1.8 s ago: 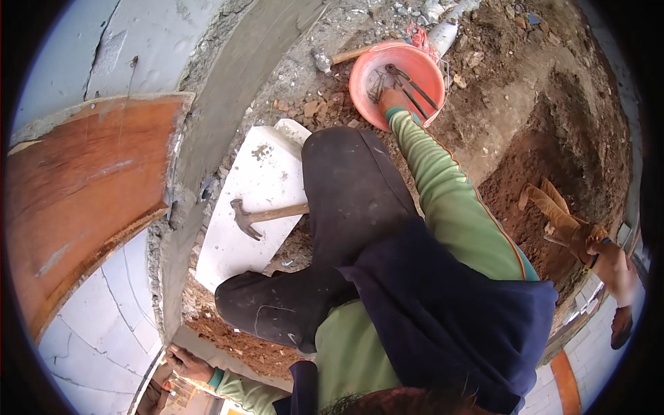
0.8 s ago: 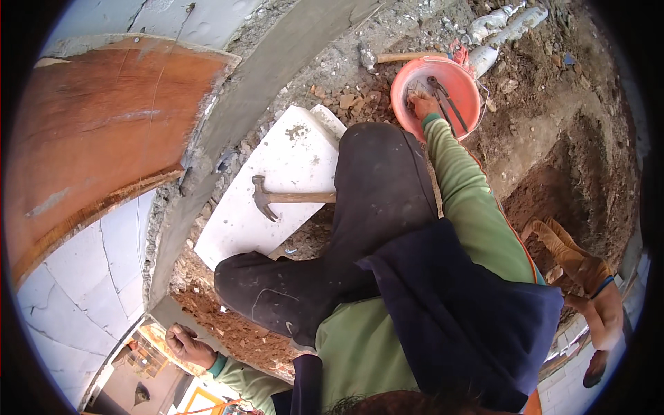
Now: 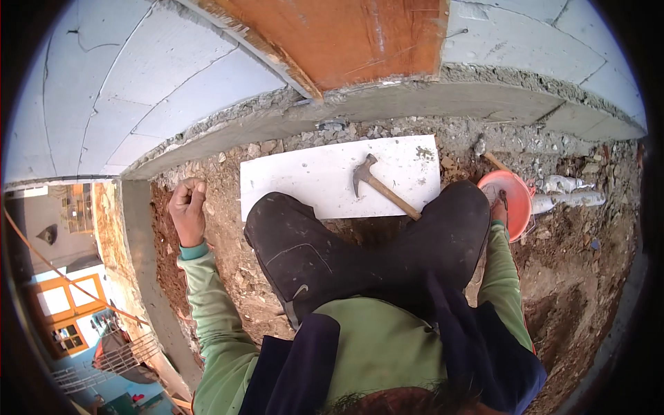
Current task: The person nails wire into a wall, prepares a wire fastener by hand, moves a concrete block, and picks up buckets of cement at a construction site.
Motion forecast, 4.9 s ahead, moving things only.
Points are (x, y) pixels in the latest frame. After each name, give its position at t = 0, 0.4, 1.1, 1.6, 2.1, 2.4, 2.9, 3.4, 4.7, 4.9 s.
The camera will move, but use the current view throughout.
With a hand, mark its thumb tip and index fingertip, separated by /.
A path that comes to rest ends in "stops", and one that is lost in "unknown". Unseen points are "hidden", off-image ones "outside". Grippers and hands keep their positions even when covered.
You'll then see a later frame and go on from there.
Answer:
metal nail: hidden (509, 128) (380, 85) (272, 75) (267, 73) (255, 69) (254, 93) (252, 94) (255, 94) (244, 90)
thin tie wire strand: hidden hidden (234, 78) (256, 85) (256, 92) (258, 94) (245, 96) (247, 100) (243, 103) (245, 97)
left hand: (204, 176)/(205, 178) (189, 135)/(189, 137) (210, 90)/(209, 88) (247, 96)/(250, 90) (239, 106)/(242, 101) (238, 106)/(242, 105) (236, 108)/(234, 105) (247, 114)/(243, 113) (229, 112)/(232, 108) (249, 109)/(255, 107)
right hand: (499, 203)/(501, 204) (511, 135)/(508, 129) (281, 68)/(278, 64) (274, 72)/(270, 71) (270, 77)/(269, 72) (264, 77)/(261, 73) (256, 96)/(260, 92) (254, 97)/(258, 94) (257, 92)/(254, 94) (246, 84)/(241, 80)

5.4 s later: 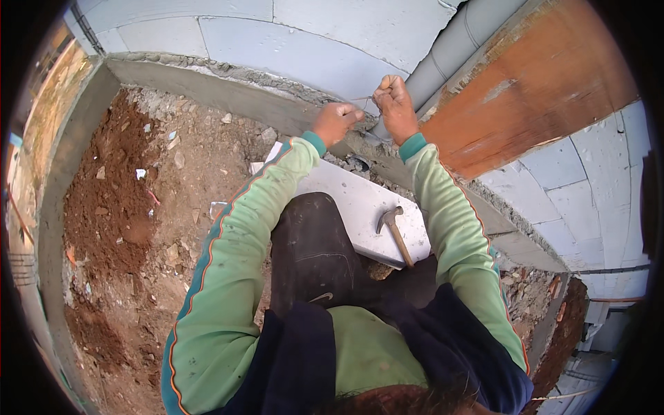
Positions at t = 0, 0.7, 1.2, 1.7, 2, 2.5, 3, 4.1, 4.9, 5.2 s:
metal nail: (376, 100) (367, 114) (366, 114) (358, 114) (362, 106) (366, 113) (378, 91) (364, 88) (369, 80) (371, 79)
thin tie wire strand: (368, 106) (360, 109) (357, 110) (350, 117) (360, 106) (367, 112) (378, 94) (363, 97) (380, 93) (383, 92)
left hand: (360, 116)/(358, 121) (351, 109)/(350, 108) (346, 108)/(343, 109) (341, 112)/(343, 114) (351, 103)/(355, 102) (364, 124)/(363, 121) (372, 91)/(376, 90) (361, 77)/(368, 80) (368, 80)/(366, 78) (366, 81)/(369, 79)
right hand: (374, 95)/(378, 90) (366, 114)/(371, 112) (364, 116)/(369, 114) (363, 113)/(365, 108) (364, 107)/(367, 102) (365, 108)/(375, 99) (373, 96)/(389, 82) (374, 91)/(376, 85) (391, 240)/(402, 226) (397, 243)/(402, 236)

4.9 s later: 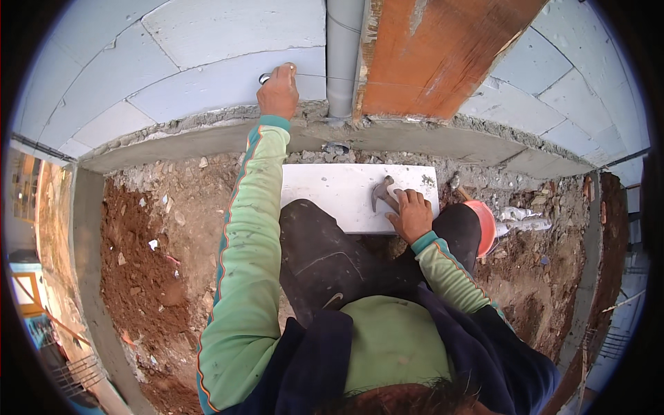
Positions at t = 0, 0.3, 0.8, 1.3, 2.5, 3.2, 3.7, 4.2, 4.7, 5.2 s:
claw hammer with wooden handle: (393, 202) (396, 199) (329, 120) (289, 85) (330, 98) (333, 97) (303, 86) (313, 102) (294, 91) (319, 112)
left hand: (292, 71)/(291, 70) (292, 73)/(293, 69) (291, 78)/(295, 73) (290, 79)/(296, 72) (286, 80)/(292, 74) (276, 83)/(278, 79) (274, 79)/(274, 75) (274, 83)/(271, 79) (276, 81)/(275, 74) (278, 79)/(276, 72)
right hand: (393, 212)/(399, 193) (402, 211)/(406, 202) (350, 146)/(346, 143) (327, 110)/(325, 119) (338, 122)/(330, 126) (342, 129)/(332, 131) (324, 125)/(316, 120) (323, 126)/(317, 133) (310, 127)/(306, 132) (318, 125)/(313, 124)

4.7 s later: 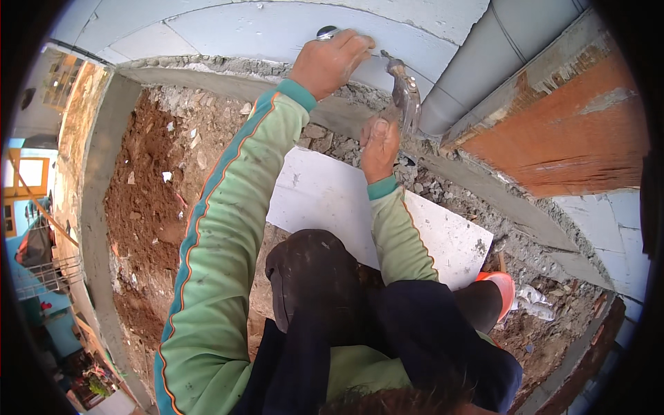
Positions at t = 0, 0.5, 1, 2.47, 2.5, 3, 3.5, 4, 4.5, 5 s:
claw hammer with wooden handle: (398, 109) (433, 183) (426, 157) (378, 108) (380, 116) (548, 265) (557, 223) (558, 273) (528, 248) (509, 236)
left hand: (366, 56)/(367, 47) (370, 56)/(370, 45) (368, 56)/(369, 46) (328, 183)/(296, 151) (328, 182)/(299, 150) (373, 48)/(370, 52) (374, 55)/(363, 56) (387, 58)/(369, 58) (469, 127)/(451, 111) (457, 247)/(456, 212)
right hand: (389, 141)/(380, 139) (400, 145)/(393, 136) (394, 137)/(383, 133) (368, 124)/(362, 129) (370, 138)/(365, 139) (536, 269)/(536, 258) (548, 227)/(553, 229) (548, 274)/(535, 267) (520, 252)/(508, 258) (504, 244)/(495, 252)

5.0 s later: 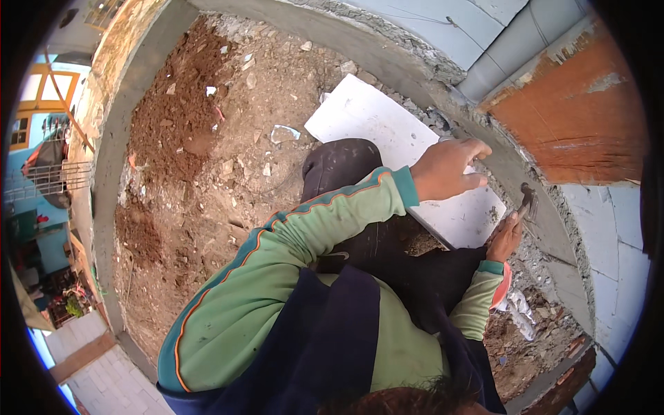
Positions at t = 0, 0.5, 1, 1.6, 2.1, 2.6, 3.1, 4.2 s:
claw hammer with wooden handle: (522, 209) (480, 195) (464, 197) (465, 201) (468, 202) (463, 199) (467, 210) (492, 278)
bundle of dark tie wire: hidden hidden hidden hidden hidden (291, 109) (315, 87) hidden
left hand: (482, 180)/(484, 150) (330, 122)/(331, 116) (396, 133)/(393, 118) (319, 125)/(302, 115) (322, 163)/(309, 151) (289, 134)/(293, 138) (312, 113)/(309, 118) (306, 114)/(313, 113)
right hand: (516, 214)/(507, 221) (478, 204)/(481, 207) (462, 210)/(472, 205) (468, 217)/(480, 210) (473, 220)/(483, 213) (463, 217)/(474, 211) (454, 223)/(461, 216) (482, 278)/(486, 276)

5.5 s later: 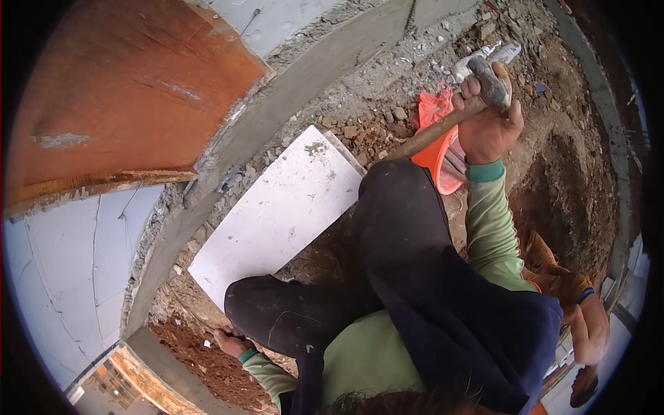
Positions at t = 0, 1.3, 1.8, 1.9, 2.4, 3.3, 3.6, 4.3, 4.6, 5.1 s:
small sledgehammer with wooden handle: (456, 116) (425, 144) (438, 160) stops
bundle of dark tie wire: hidden hidden (199, 310) (255, 323) hidden hidden hidden hidden hidden hidden
orange-pink plastic bucket: (440, 156) (442, 141) stops
left hand: (215, 328)/(221, 326) (254, 277)/(252, 275) (259, 373)/(254, 360) (252, 392)/(247, 375) unknown
right hand: (523, 104)/(496, 66) (426, 152)/(419, 145) (377, 342)/(378, 289) outside unknown

